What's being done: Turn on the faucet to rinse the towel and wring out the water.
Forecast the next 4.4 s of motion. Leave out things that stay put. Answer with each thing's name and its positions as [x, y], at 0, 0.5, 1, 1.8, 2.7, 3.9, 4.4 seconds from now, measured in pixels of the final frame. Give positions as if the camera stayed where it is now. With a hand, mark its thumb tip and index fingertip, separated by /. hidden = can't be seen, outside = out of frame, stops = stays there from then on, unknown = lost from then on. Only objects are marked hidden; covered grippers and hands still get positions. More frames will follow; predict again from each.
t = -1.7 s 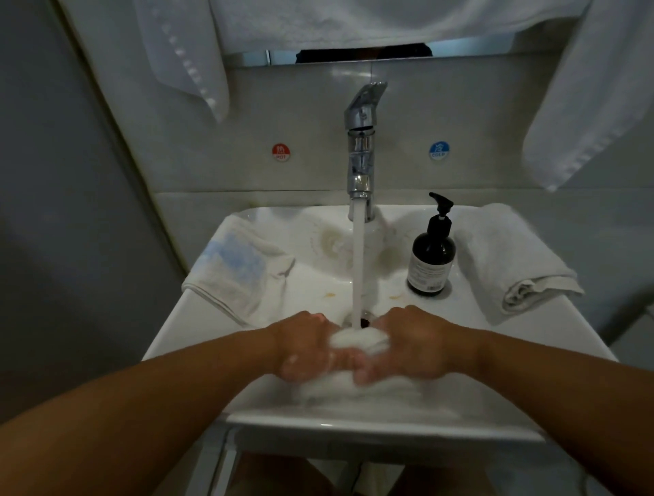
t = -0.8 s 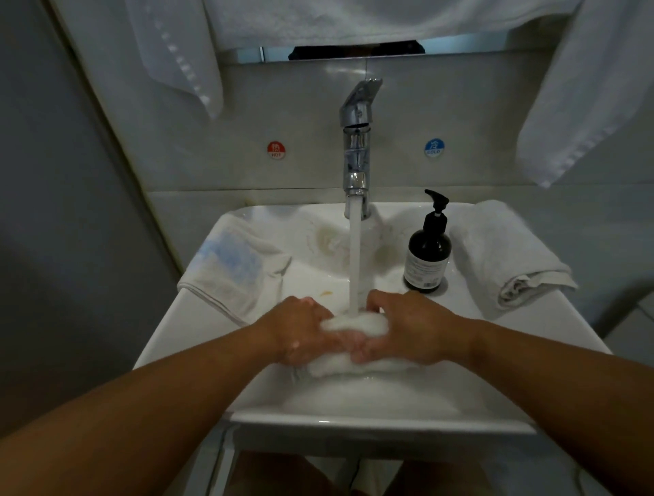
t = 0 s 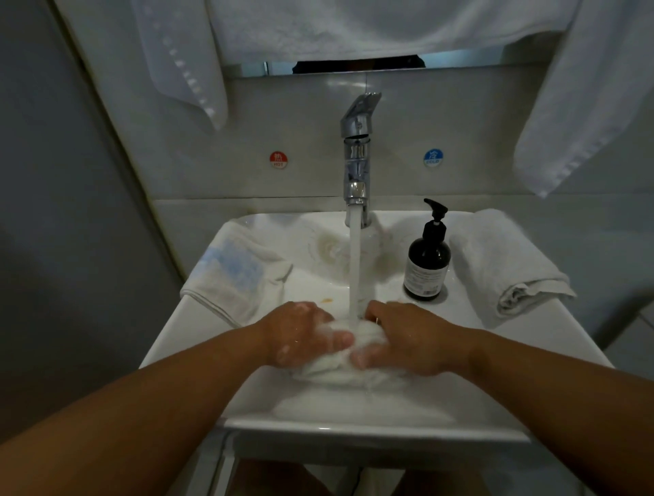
wet white towel: [349, 355] [351, 348] [354, 354] [338, 365] [352, 296] [366, 311] [359, 286]
left hand: [353, 336]/[332, 338] [362, 359]/[347, 344] [363, 372]/[355, 322] [343, 332]/[336, 356] [329, 254]/[342, 246] [376, 330]/[360, 292] [319, 305]/[310, 274]
right hand: [350, 360]/[358, 326] [348, 368]/[348, 338] [355, 394]/[348, 319] [366, 355]/[359, 326] [357, 258]/[365, 256] [372, 265]/[357, 251] [397, 209]/[386, 205]

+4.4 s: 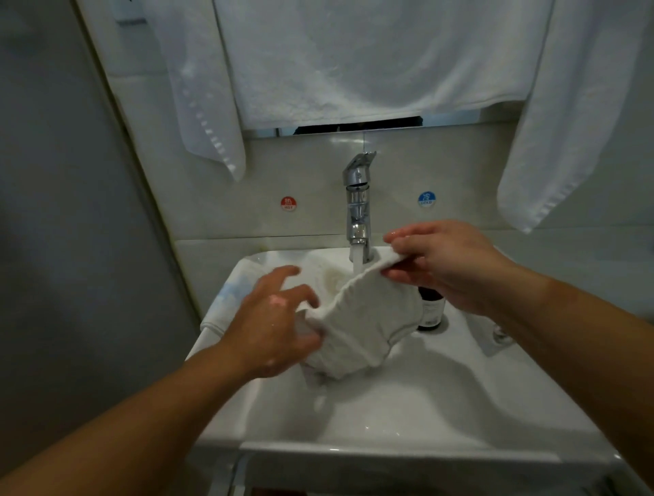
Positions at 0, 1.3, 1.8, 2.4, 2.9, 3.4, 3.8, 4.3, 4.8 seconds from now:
wet white towel: [363, 317] [365, 326] [361, 380] [363, 372] [362, 383] [360, 381] [358, 385] [359, 372] [358, 385]
left hand: [327, 335]/[318, 307] [308, 324]/[335, 293] [348, 360]/[344, 343] [377, 383]/[353, 357] [365, 368]/[354, 347] [377, 376]/[350, 365] [372, 387]/[353, 347] [368, 368]/[350, 376] [355, 403]/[364, 385]
right hand: [393, 248]/[384, 245] [373, 312]/[373, 294] [372, 366]/[374, 349] [366, 397]/[360, 343] [356, 400]/[353, 341] [353, 410]/[357, 362] [368, 420]/[352, 341] [355, 390]/[365, 368] [353, 425]/[346, 352]

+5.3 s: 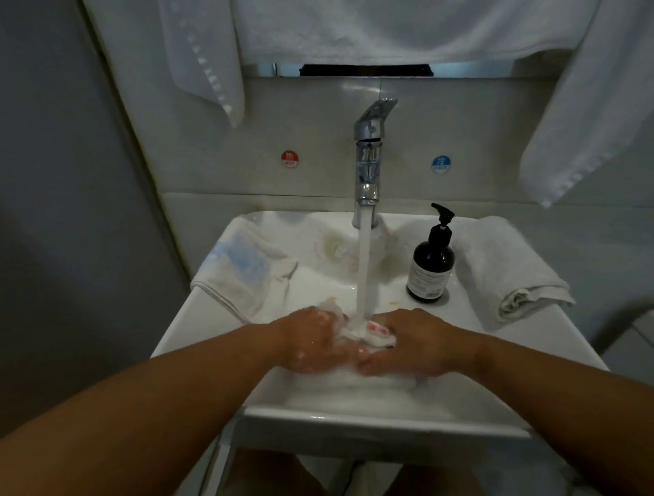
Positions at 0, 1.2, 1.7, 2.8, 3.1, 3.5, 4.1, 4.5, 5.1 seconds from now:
wet white towel: [361, 343] [372, 352] [359, 373] [363, 374] [358, 378] [359, 371] [355, 286] [355, 281] [342, 296]
left hand: [369, 353]/[347, 349] [356, 364]/[356, 320] [360, 367]/[358, 349] [370, 386]/[363, 342] [371, 361]/[352, 347] [375, 364]/[351, 355] [355, 299]/[346, 264] [355, 293]/[359, 241] [338, 281]/[339, 249]
right hand: [354, 369]/[361, 348] [378, 276]/[383, 230] [366, 391]/[349, 327] [366, 403]/[349, 331] [361, 379]/[372, 353] [363, 378]/[371, 358] [349, 310]/[348, 253] [331, 316]/[355, 260] [374, 259]/[366, 271]

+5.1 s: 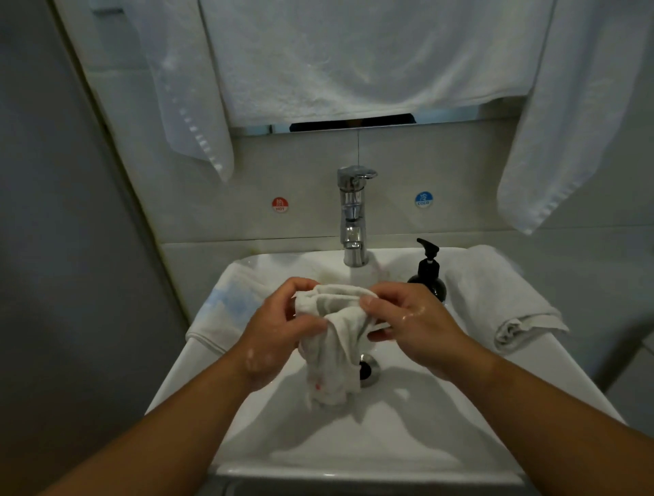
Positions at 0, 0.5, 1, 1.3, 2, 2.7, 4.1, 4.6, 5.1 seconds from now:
wet white towel: [333, 340] [354, 336] [365, 301] [353, 316] [366, 410] [355, 389] [410, 351] [413, 362] [416, 349]
left hand: [327, 325]/[328, 292] [317, 287]/[321, 306] [282, 304]/[259, 306] [273, 300]/[259, 296] [269, 439]/[272, 423] [298, 422]/[301, 396] [407, 347]/[414, 322] [428, 389]/[425, 374] [415, 364]/[416, 338]
right hand: [362, 299]/[356, 312] [371, 288]/[356, 296] [445, 226]/[445, 255] [461, 226]/[461, 254] [463, 423]/[452, 421] [430, 368]/[424, 346] [418, 391]/[406, 372] [426, 372]/[415, 344] [416, 375]/[422, 338]

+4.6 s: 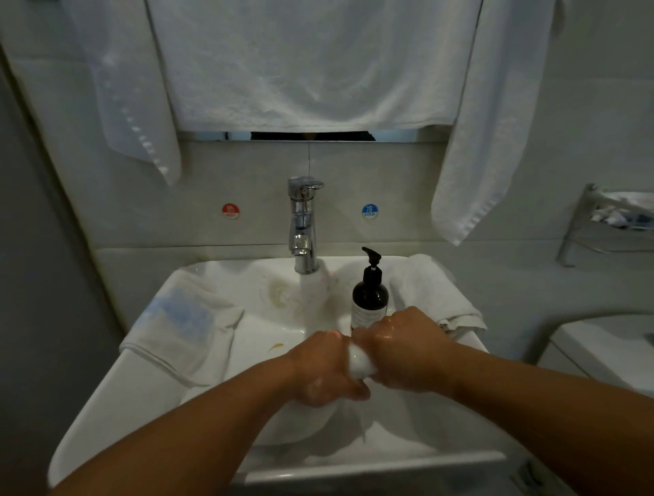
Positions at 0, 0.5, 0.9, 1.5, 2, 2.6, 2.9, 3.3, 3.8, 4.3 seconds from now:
wet white towel: [356, 363] [358, 350] [359, 349] [359, 360] [351, 343] [356, 356] [360, 350] [362, 342] [368, 333] [361, 353]
left hand: [368, 388]/[366, 374] [358, 365]/[359, 340] [357, 360]/[354, 333] [367, 380]/[363, 368] [352, 366]/[351, 343] [362, 375]/[347, 358] [365, 372]/[356, 361] [378, 369]/[368, 357] [362, 353]/[368, 319] [372, 378]/[357, 368]
right hand: [367, 372]/[358, 346] [356, 374]/[363, 339] [357, 379]/[355, 346] [370, 360]/[366, 343] [364, 355]/[353, 327] [358, 367]/[357, 345] [373, 350]/[367, 325] [369, 346]/[368, 313] [381, 359]/[395, 330] [370, 347]/[366, 328]

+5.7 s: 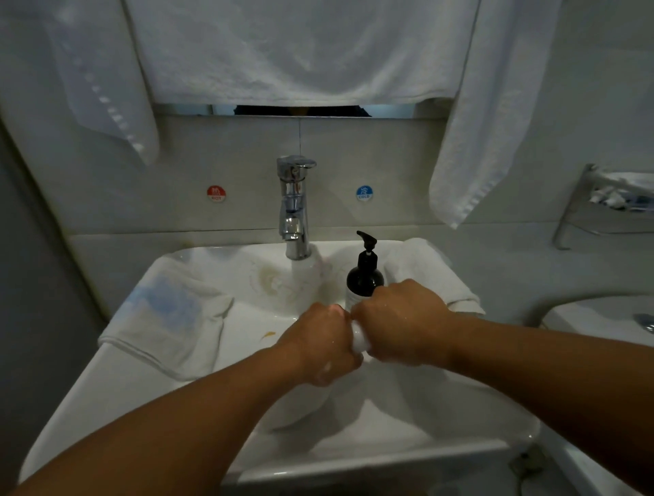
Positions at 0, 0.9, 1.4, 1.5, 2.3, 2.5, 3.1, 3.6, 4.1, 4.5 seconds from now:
wet white towel: [358, 337] [363, 336] [373, 338] [372, 335] [373, 349] [372, 346] [362, 344] [368, 355] [368, 351] [365, 336]
left hand: [363, 351]/[351, 338] [379, 356]/[370, 351] [371, 358]/[377, 326] [381, 356]/[384, 321] [389, 380]/[390, 363] [394, 374]/[389, 355] [375, 357]/[368, 326] [371, 367]/[369, 345] [376, 369]/[372, 348] [356, 363]/[362, 333]
right hand: [364, 333]/[360, 326] [383, 332]/[377, 320] [377, 365]/[389, 334] [376, 377]/[376, 346] [386, 344]/[370, 316] [382, 342]/[375, 319] [372, 367]/[366, 344] [363, 346]/[349, 315] [366, 346]/[347, 309] [371, 354]/[369, 326]

